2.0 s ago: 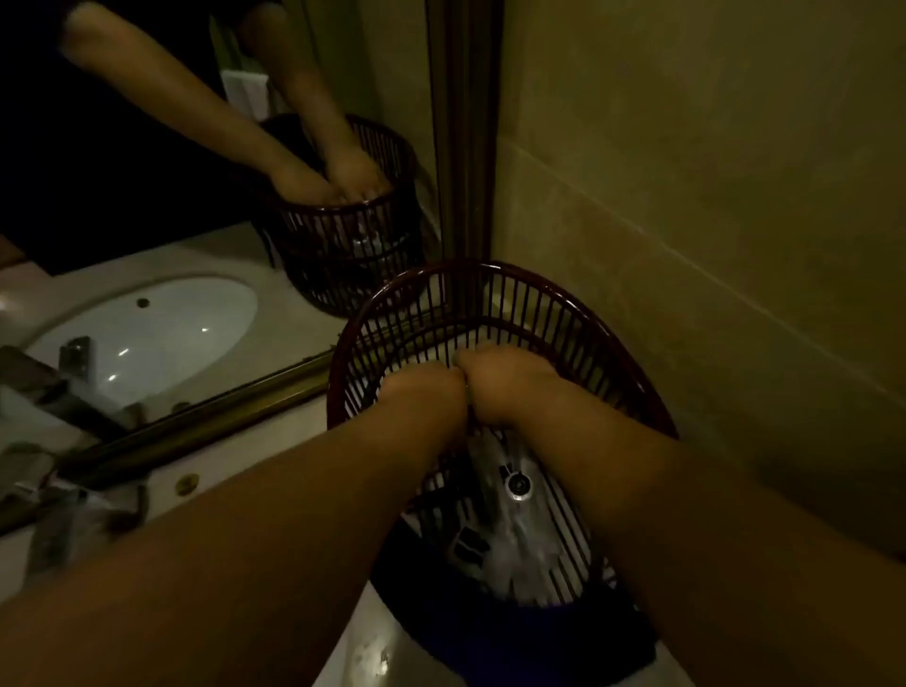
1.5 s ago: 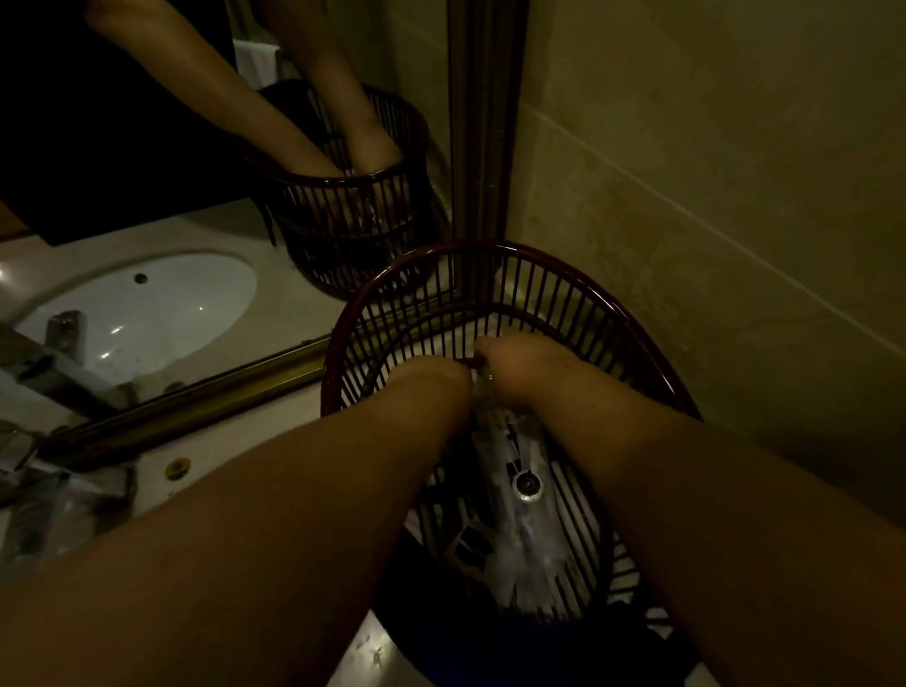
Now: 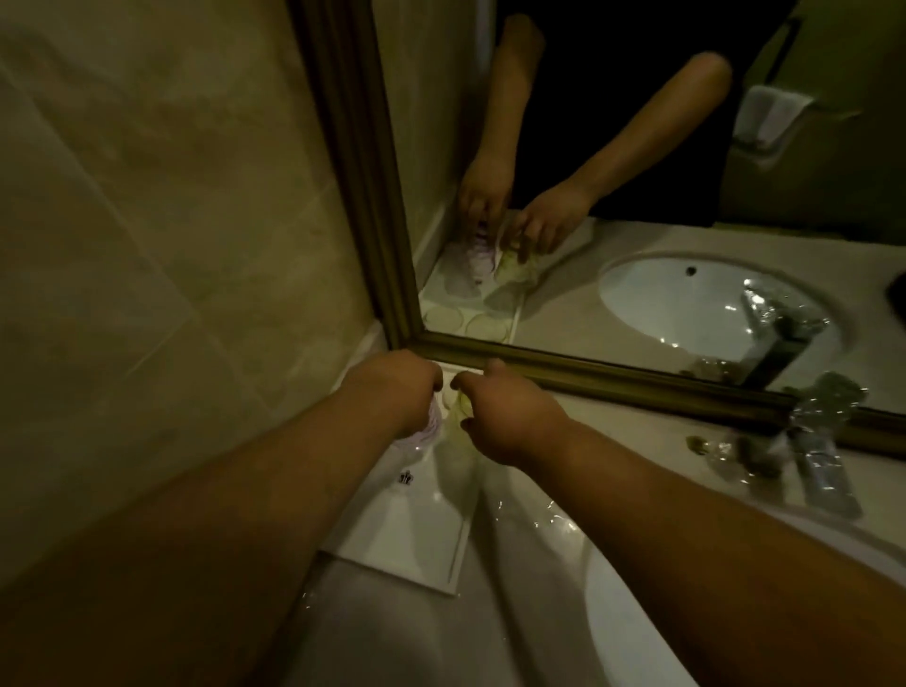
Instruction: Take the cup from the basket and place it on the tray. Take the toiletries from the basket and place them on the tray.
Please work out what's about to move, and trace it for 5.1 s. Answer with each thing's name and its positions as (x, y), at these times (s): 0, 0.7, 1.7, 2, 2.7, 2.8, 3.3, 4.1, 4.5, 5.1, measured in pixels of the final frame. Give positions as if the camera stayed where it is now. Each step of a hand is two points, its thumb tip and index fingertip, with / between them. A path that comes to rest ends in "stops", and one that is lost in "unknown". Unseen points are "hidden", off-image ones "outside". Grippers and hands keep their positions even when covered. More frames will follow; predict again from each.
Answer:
purple translucent cup: (420, 425) (420, 393) hidden hidden hidden hidden hidden hidden hidden hidden
yellow translucent cup: (457, 411) (447, 392) hidden hidden hidden hidden hidden hidden hidden hidden
left hand: (426, 410)/(442, 379) (419, 386)/(426, 357) outside outside outside outside outside outside outside outside
right hand: (463, 419)/(454, 378) (452, 395)/(450, 362) outside outside outside outside outside outside outside outside

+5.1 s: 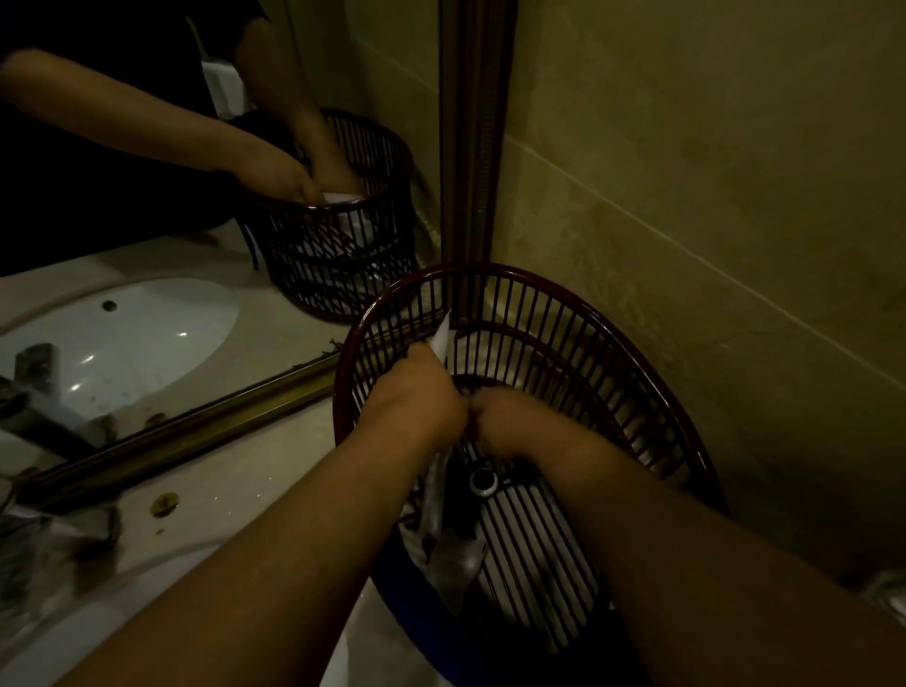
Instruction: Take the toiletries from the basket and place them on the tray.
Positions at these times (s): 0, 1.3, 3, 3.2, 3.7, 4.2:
long white toiletry packets: (433, 439) (436, 390) (439, 379) (443, 376) (330, 328) hidden
wrapped toothbrush packet: hidden hidden hidden hidden (394, 292) outside
small white sachet: (456, 567) (456, 567) (442, 532) (483, 434) (446, 338) hidden
small round black-and-white container: (484, 482) (484, 483) (459, 381) (462, 378) (411, 311) outside
left hand: (461, 395)/(426, 339) (460, 385)/(420, 355) (456, 372)/(435, 358) (462, 368)/(440, 360) (404, 307)/(399, 279) outside
right hand: (472, 430)/(468, 426) (481, 469)/(487, 445) (442, 514)/(447, 484) (482, 442)/(482, 442) (453, 317)/(445, 316) outside

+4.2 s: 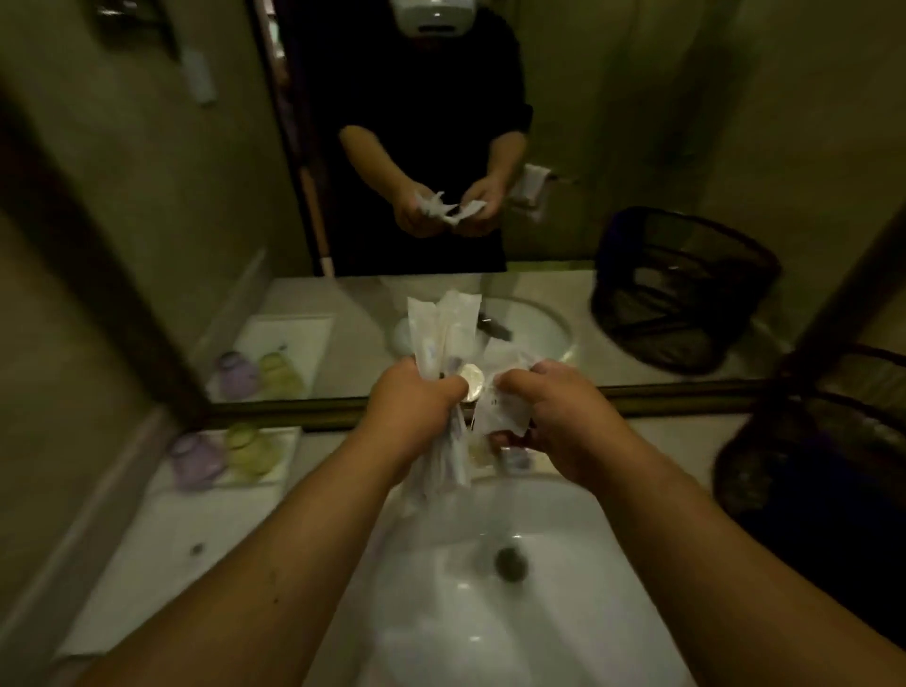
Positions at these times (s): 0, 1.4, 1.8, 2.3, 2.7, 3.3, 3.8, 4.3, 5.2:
long white toiletry packets: (436, 382) (168, 532) (180, 539) (177, 552) (173, 552) (177, 534) (182, 531) (195, 548) (189, 548)
wrapped toothbrush packet: (456, 361) (206, 520) (219, 526) (216, 535) (215, 531) (225, 509) (238, 504) (246, 517) (251, 516)
small white sachet: (503, 390) (212, 499) (181, 506) stops
small round black-and-white container: (469, 381) (198, 524) (212, 527) (224, 571) (225, 546) hidden hidden hidden hidden
left hand: (464, 383)/(459, 370) (186, 522)/(190, 514) (197, 524)/(202, 516) (197, 537)/(199, 533) (194, 526)/(197, 529) (173, 520)/(180, 537) (166, 513)/(165, 535) (178, 563)/(189, 548) (190, 555)/(193, 522)
right hand: (495, 383)/(494, 380) (224, 552)/(239, 527) (208, 523)/(206, 525) (210, 612)/(223, 594) (214, 562)/(221, 541) (176, 533)/(167, 532) (193, 527)/(188, 530) (210, 542)/(213, 551) (214, 536)/(210, 545)

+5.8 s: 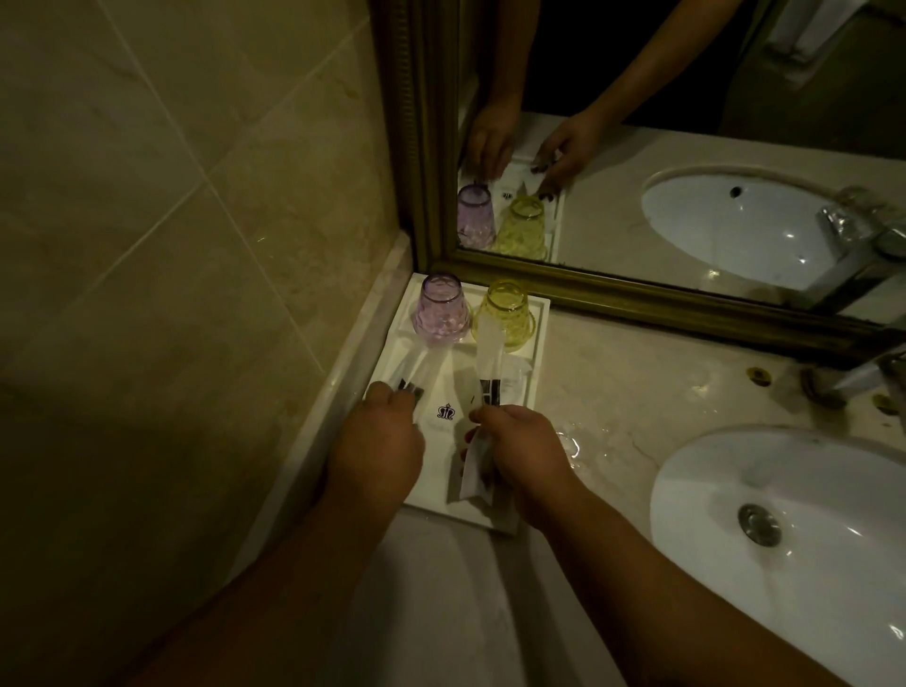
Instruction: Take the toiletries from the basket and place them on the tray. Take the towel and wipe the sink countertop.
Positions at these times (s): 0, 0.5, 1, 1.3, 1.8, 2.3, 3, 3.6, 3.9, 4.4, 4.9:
purple towel: hidden hidden hidden hidden hidden outside hidden outside (843, 658) outside (596, 629)
wrapped toothbrush packet: (488, 395) (456, 404) (446, 400) stops
left hand: (415, 417)/(411, 400) (455, 422)/(449, 395) (437, 429)/(433, 424) (632, 431)/(629, 377) outside outside outside (733, 452)/(751, 403) (656, 460)/(674, 455) (582, 552)/(543, 478) outside/(377, 562)
right hand: (477, 413)/(469, 427) (468, 428)/(467, 402) (445, 439)/(428, 435) (650, 420)/(661, 378) outside unknown

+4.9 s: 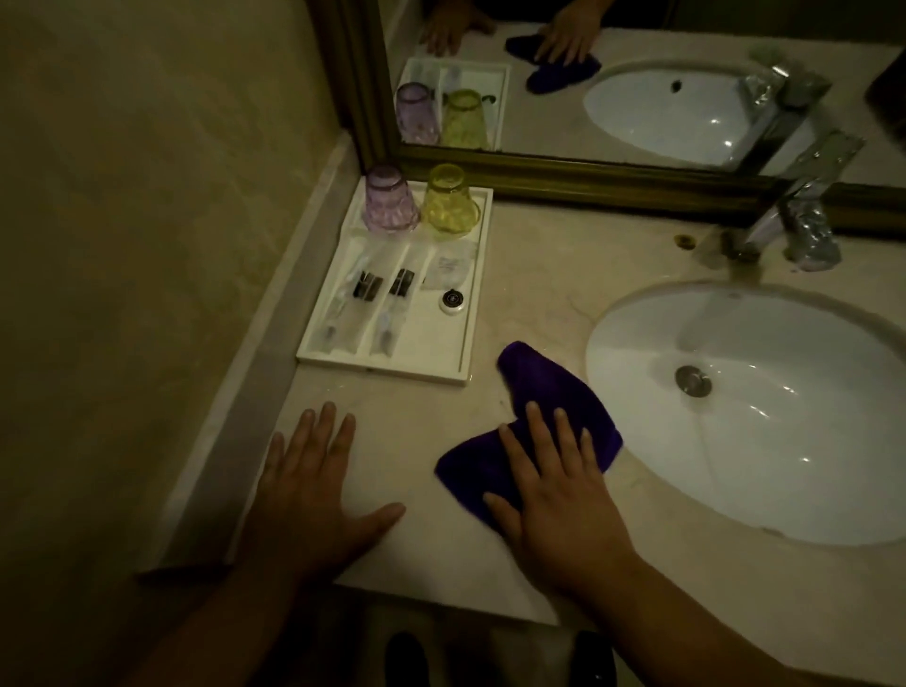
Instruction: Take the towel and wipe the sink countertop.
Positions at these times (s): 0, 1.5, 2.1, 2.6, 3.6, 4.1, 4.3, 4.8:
purple towel: (531, 428) (377, 425) (476, 479) (531, 401) (492, 476) (514, 497) (547, 496) (539, 397)
left hand: (399, 505)/(347, 415) (377, 487)/(333, 413) (393, 505)/(348, 420) (393, 506)/(347, 421) (393, 507)/(347, 422) (393, 507)/(346, 419) (393, 508)/(347, 425) (422, 520)/(371, 435)
right hand: (490, 490)/(508, 427) (343, 535)/(328, 463) (449, 582)/(447, 499) (498, 451)/(509, 395) (449, 572)/(448, 491) (476, 610)/(482, 525) (510, 581)/(516, 504) (503, 444)/(511, 389)

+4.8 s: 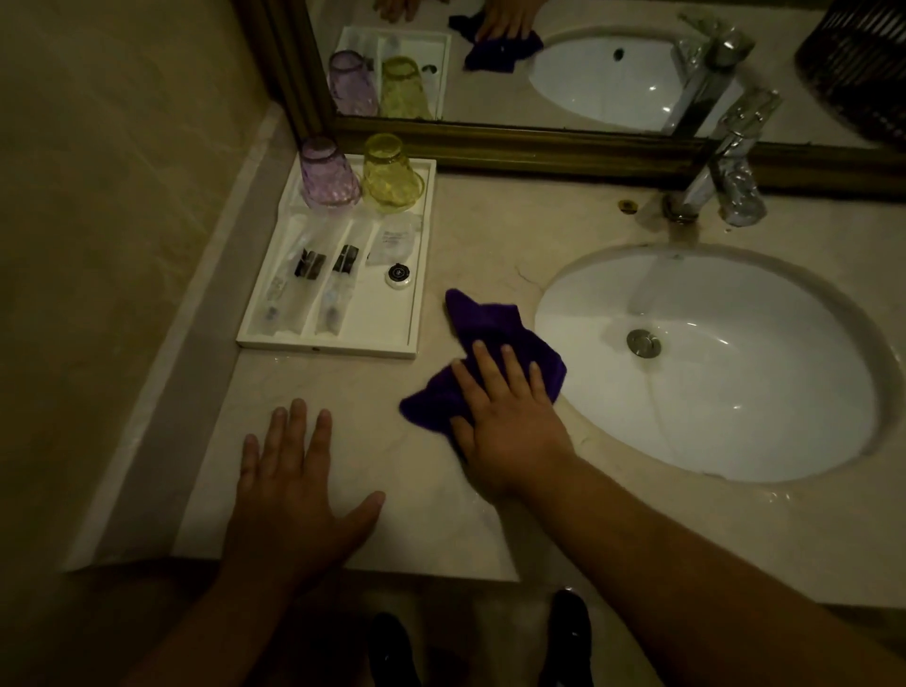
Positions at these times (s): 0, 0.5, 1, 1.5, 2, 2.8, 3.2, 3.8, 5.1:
purple towel: (484, 361) (474, 424) (460, 471) (475, 474) (490, 463) (509, 378) (516, 415) (529, 332) outside
left hand: (376, 494)/(321, 414) (376, 494)/(320, 412) (372, 499)/(339, 428) (446, 455)/(429, 454) (457, 453)/(447, 442) (437, 256)/(446, 301) (431, 383)/(459, 304) (387, 264)/(384, 246) outside
right hand: (453, 411)/(461, 358) (432, 505)/(435, 436) (478, 487)/(478, 437) (521, 463)/(543, 476) (515, 482)/(536, 463) (579, 304)/(565, 341) (616, 439)/(605, 412) (667, 318)/(677, 276) outside

